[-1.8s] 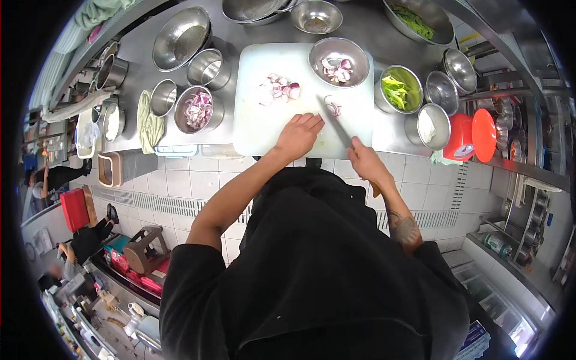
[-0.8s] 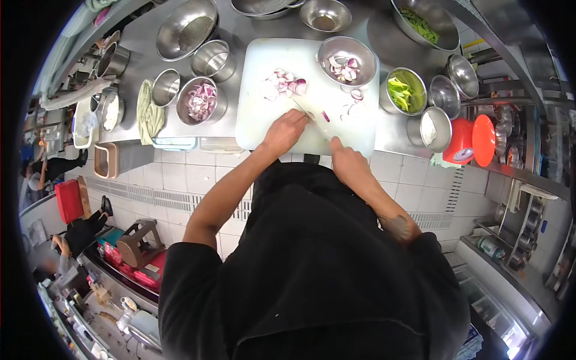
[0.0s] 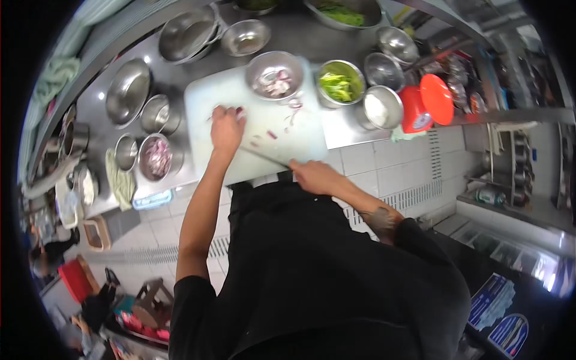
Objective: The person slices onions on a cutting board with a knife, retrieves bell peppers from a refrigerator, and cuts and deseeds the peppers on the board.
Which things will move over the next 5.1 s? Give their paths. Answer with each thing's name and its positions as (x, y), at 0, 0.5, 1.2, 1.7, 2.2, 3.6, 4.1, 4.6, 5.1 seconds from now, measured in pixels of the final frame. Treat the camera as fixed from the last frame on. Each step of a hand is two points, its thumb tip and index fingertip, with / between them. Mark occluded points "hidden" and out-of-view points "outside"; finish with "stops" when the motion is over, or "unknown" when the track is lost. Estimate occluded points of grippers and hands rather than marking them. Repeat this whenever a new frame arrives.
kitchen knife with orange handle: (275, 161) (285, 152) (266, 155) (263, 156) (261, 154) (267, 157) (262, 156) (258, 150) (275, 148)
red onion piece: (239, 112) (246, 147) (243, 148) (242, 147) (242, 147) (238, 148) (239, 148) hidden hidden
left hand: (243, 116)/(238, 109) (243, 154)/(246, 145) (241, 160)/(243, 149) (242, 158)/(242, 151) (242, 158)/(242, 152) (239, 161)/(241, 148) (240, 162)/(242, 153) (229, 146)/(227, 143) (225, 123)/(223, 117)
right hand: (297, 176)/(296, 168) (299, 166)/(301, 160) (288, 165)/(287, 160) (285, 166)/(283, 161) (282, 165)/(282, 159) (289, 171)/(290, 163) (281, 171)/(282, 165) (281, 163)/(280, 158) (292, 163)/(293, 158)

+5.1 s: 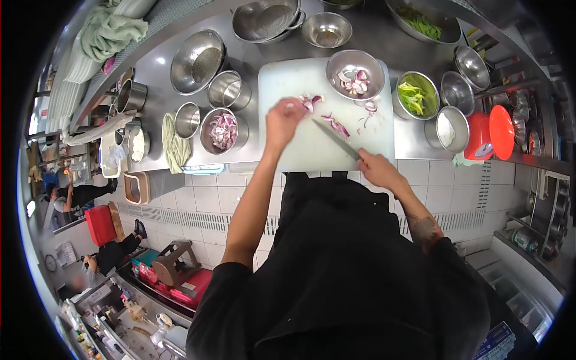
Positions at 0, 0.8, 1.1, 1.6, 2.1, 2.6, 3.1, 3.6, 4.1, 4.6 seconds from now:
kitchen knife with orange handle: (345, 146) (339, 150) (337, 152) (334, 153) (337, 162) (344, 164) (339, 159) (327, 151) (320, 146) (326, 160)
red onion piece: (292, 108) (322, 140) (321, 140) (319, 140) hidden hidden hidden hidden hidden hidden
red onion piece: hidden (316, 99) (316, 99) (316, 99) (315, 99) (283, 145) (294, 145) (298, 140) (297, 139) hidden
left hand: (300, 111)/(299, 104) (312, 150)/(321, 140) (312, 149)/(320, 140) (315, 149)/(318, 143) (313, 103)/(312, 99) (290, 140)/(289, 135) (294, 150)/(292, 144) (298, 148)/(299, 143) (296, 151)/(298, 143) (304, 132)/(298, 127)
right hand: (359, 164)/(360, 159) (358, 172)/(361, 166) (353, 173)/(354, 166) (349, 174)/(350, 168) (353, 177)/(357, 171) (360, 179)/(363, 174) (355, 175)/(360, 169) (346, 165)/(348, 159) (342, 163)/(340, 156) (344, 173)/(344, 165)

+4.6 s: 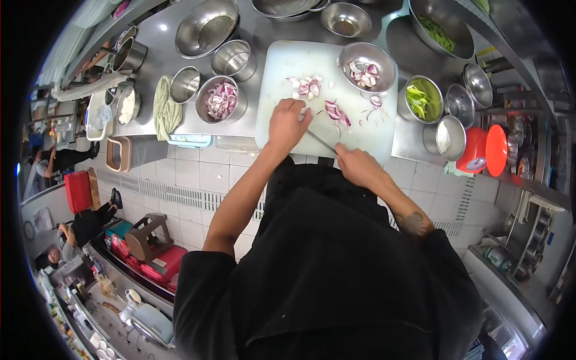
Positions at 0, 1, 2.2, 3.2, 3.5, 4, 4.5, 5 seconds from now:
kitchen knife with orange handle: (326, 145) (334, 138) (317, 154) (296, 116) (293, 114) (327, 111) (320, 100) (324, 109)
left hand: (308, 113)/(303, 107) (299, 122)/(299, 117) (291, 85)/(294, 81) (284, 117)/(287, 113) (281, 117)/(282, 114) (297, 93)/(303, 88) (301, 99)/(310, 96) (289, 83)/(298, 78)
right hand: (342, 160)/(342, 153) (346, 156)/(351, 150) (327, 176)/(333, 172) (303, 138)/(309, 134) (300, 136)/(306, 132) (325, 136)/(333, 133) (323, 124)/(326, 121) (326, 133)/(332, 131)

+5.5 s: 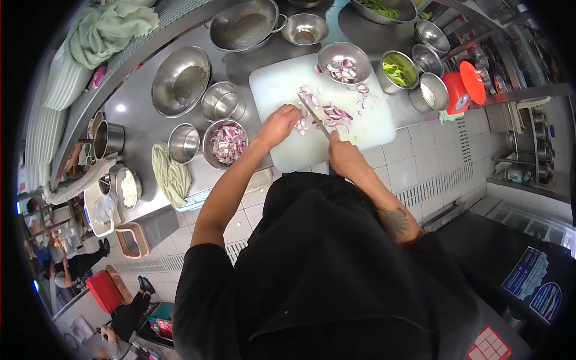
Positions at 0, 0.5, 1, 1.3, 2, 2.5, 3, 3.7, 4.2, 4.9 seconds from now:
kitchen knife with orange handle: (322, 128) (308, 118) (308, 115) (306, 150) (313, 135) (311, 138) (309, 148) (320, 129) (314, 129) (321, 127)
left hand: (296, 120)/(300, 115) (295, 124)/(302, 119) (300, 116)/(304, 109) (308, 113)/(314, 107) (301, 137)/(302, 132) (297, 140)/(300, 134) (306, 83)/(306, 79) (305, 137)/(305, 132) (299, 139)/(306, 131) (303, 117)/(304, 112)
right hand: (332, 147)/(336, 143) (322, 140)/(322, 133) (322, 137)/(324, 130) (321, 164)/(322, 156) (330, 156)/(331, 148) (330, 157)/(328, 150) (326, 161)/(328, 154) (330, 144)/(335, 141) (324, 151)/(328, 145) (330, 145)/(335, 140)

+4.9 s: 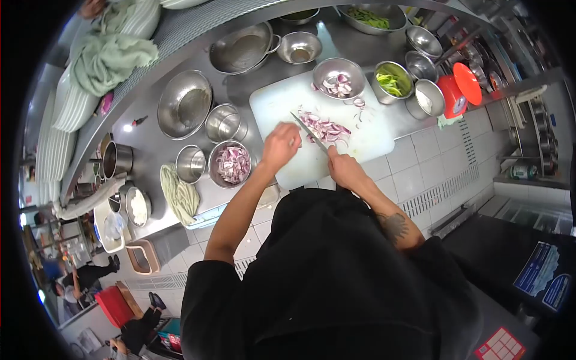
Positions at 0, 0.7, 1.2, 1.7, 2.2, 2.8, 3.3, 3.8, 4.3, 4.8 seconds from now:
kitchen knife with orange handle: (320, 143) (332, 145) (317, 153) (310, 147) (316, 165) (325, 142) (315, 139) (312, 141) (318, 132) (395, 128)
red onion piece: (314, 87) (314, 87) (314, 87) (314, 87) (309, 85) (302, 139) (306, 134) (305, 136) hidden hidden
left hand: (301, 135)/(302, 130) (305, 144)/(308, 138) (298, 155)/(303, 146) (299, 151)/(300, 147) (316, 88)/(313, 83) (305, 149)/(304, 143) (304, 142)/(307, 138) (302, 144)/(306, 138) (328, 150)/(331, 136) (301, 120)/(294, 103)
right hand: (330, 161)/(334, 155) (343, 160)/(345, 155) (335, 170)/(337, 164) (326, 163)/(328, 157) (336, 177)/(337, 172) (338, 156)/(341, 150) (333, 159)/(332, 152) (328, 159)/(330, 154) (338, 150)/(340, 133) (405, 148)/(408, 141)

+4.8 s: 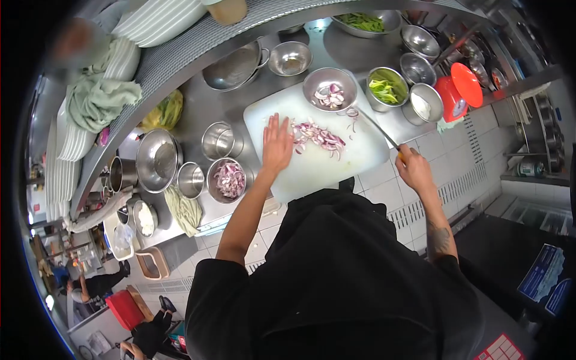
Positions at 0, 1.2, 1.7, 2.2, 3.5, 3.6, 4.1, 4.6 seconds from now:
kitchen knife with orange handle: (389, 139) (326, 165) (304, 168) (244, 190) (345, 171) (324, 181) (279, 199) (343, 170)
pile of sliced red onion: (319, 137) (320, 145) (301, 145) (209, 176) (224, 181) stops
left hand: (292, 135)/(286, 118) (332, 152)/(325, 137) (307, 143)/(302, 136) (211, 166)/(204, 165) (304, 154)/(294, 143) (302, 151)/(290, 141) (213, 169)/(197, 161) (336, 92)/(331, 81)
right hand: (399, 159)/(402, 151) (323, 178)/(319, 183) (306, 180)/(304, 186) (247, 193)/(251, 191) (356, 183)/(353, 172) (336, 192)/(332, 180) (304, 207)/(293, 195) (359, 188)/(356, 176)

